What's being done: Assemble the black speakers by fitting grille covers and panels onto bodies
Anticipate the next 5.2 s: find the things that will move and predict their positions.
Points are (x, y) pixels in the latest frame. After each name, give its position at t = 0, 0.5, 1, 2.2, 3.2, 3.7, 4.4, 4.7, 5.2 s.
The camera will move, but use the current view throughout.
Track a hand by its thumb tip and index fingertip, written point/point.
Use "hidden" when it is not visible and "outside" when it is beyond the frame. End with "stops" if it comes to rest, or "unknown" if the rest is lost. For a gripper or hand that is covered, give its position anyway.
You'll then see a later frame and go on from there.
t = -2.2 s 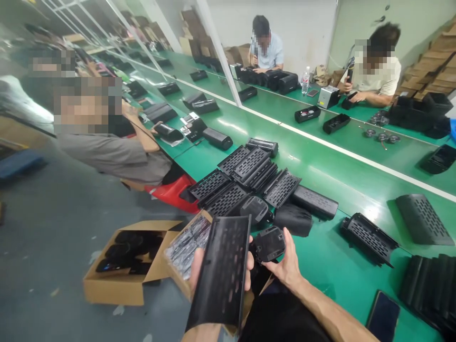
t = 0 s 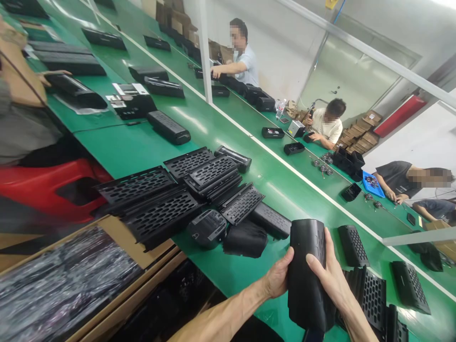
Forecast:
black perforated grille cover: (291, 277) hidden hidden hidden hidden hidden hidden (288, 313) (285, 327)
black speaker body: (309, 274) (312, 244) (348, 260) (347, 280) (337, 256) (330, 261) (321, 282) (297, 298) (293, 310)
left hand: (293, 245)/(316, 252) (295, 236)/(301, 222) (307, 240)/(318, 193) (315, 283)/(313, 227) (307, 243)/(306, 206) (309, 249)/(310, 225) (297, 280)/(298, 239) (284, 274)/(281, 257) (274, 293)/(274, 268)
right hand: (308, 250)/(326, 227) (313, 283)/(351, 259) (348, 291)/(372, 261) (360, 317)/(369, 275) (355, 296)/(361, 258) (329, 285)/(344, 245) (334, 306)/(344, 279) (318, 315)/(319, 294) (313, 330)/(311, 310)

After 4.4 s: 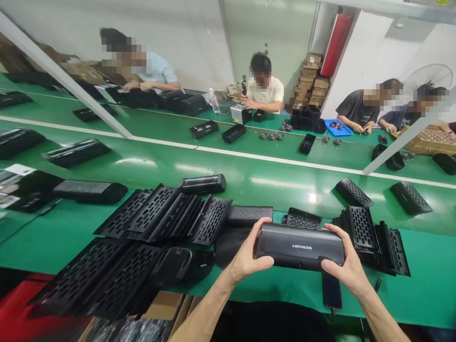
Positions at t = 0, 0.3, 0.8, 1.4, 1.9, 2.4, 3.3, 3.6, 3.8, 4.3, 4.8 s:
black perforated grille cover: hidden (293, 281) (296, 290) (295, 282) (300, 279) (297, 276) (306, 184) (311, 187) stops
black speaker body: (300, 247) (294, 266) (297, 276) (295, 278) (300, 279) (297, 276) (305, 185) (310, 188) stops
black mesh fabric sheet: (229, 247) (229, 247) (229, 247) (229, 247) (229, 247) (229, 247) (239, 246) (239, 245) (242, 246) (290, 224) (303, 226)
left hand: (273, 261)/(270, 220) (273, 255)/(272, 240) (272, 275)/(272, 251) (272, 273)/(271, 249) (274, 276)/(273, 248) (272, 266)/(272, 247) (247, 251)/(247, 255) (251, 255)/(252, 262) (259, 256)/(259, 265) (284, 231)/(285, 235) (289, 222)/(286, 220)
right hand: (321, 258)/(327, 228) (316, 269)/(318, 248) (318, 281)/(318, 264) (318, 277)/(316, 265) (320, 278)/(319, 266) (320, 284)/(319, 267) (309, 185)/(314, 188) (310, 193)/(318, 188) (273, 234)/(276, 233) (294, 224)/(297, 228) (316, 226)/(322, 230)

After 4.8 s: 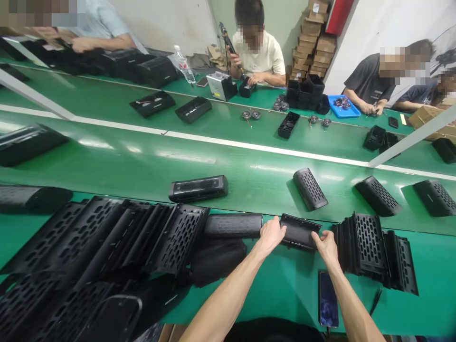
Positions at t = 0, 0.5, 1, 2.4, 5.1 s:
black perforated grille cover: (299, 233) (299, 236) (284, 269) (275, 283) (247, 303)
black mesh fabric sheet: (299, 235) (299, 238) (284, 274) (273, 290) (231, 329)
left hand: (283, 226)/(280, 223) (281, 226)/(279, 225) (262, 254)/(258, 253) (244, 277)/(249, 262) (212, 306)/(262, 261)
right hand: (314, 231)/(321, 234) (316, 237)/(319, 233) (311, 259)/(315, 259) (304, 263)/(307, 263) unknown

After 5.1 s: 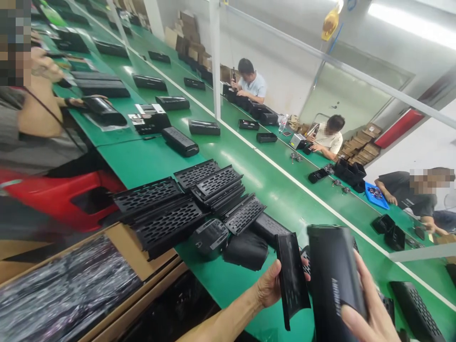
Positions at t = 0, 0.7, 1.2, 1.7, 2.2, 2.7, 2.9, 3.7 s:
black perforated grille cover: (293, 276) (293, 272) hidden hidden hidden hidden hidden outside
black speaker body: hidden (312, 277) (308, 250) (313, 269) (300, 267) (294, 288) (291, 296) (282, 332)
left hand: (277, 261)/(304, 258) (289, 263)/(311, 250) (292, 240)/(301, 226) (295, 255)/(303, 215) unknown

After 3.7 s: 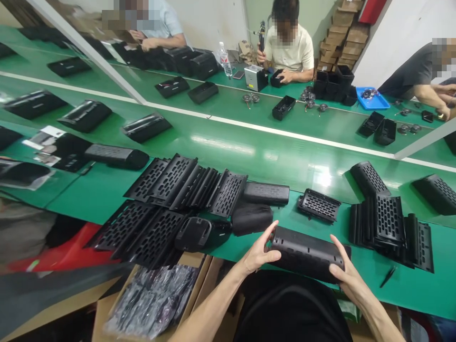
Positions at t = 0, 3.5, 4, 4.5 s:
black perforated grille cover: (305, 265) hidden (354, 156) (354, 156)
black speaker body: (308, 254) hidden (352, 158) (352, 158)
left hand: (281, 252)/(279, 221) (240, 183)/(237, 181) unknown

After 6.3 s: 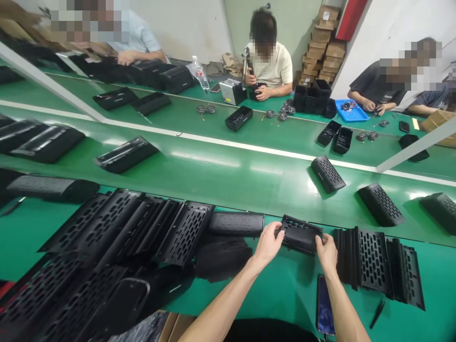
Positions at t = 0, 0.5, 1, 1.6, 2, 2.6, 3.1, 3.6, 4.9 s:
black perforated grille cover: (301, 234) (301, 236) (289, 262) (251, 312) outside outside outside outside outside
black speaker body: (139, 299) (139, 299) (139, 299) (139, 299) (139, 299) (139, 299) (138, 292) (245, 320) outside
black mesh fabric sheet: (299, 239) (300, 238) (288, 262) (254, 307) outside outside outside outside hidden
left hand: (281, 231)/(282, 226) (282, 230)/(278, 220) (264, 252)/(261, 250) (225, 299)/(233, 279) (189, 339)/(205, 304) outside outside outside (198, 338)/(241, 279)
right hand: (318, 236)/(322, 235) (317, 235)/(317, 241) (310, 250)/(307, 252) (288, 278)/(289, 278) (265, 298)/(269, 294) (196, 328)/(208, 324) (141, 306)/(162, 261) (271, 285)/(244, 279) (216, 300)/(250, 224)

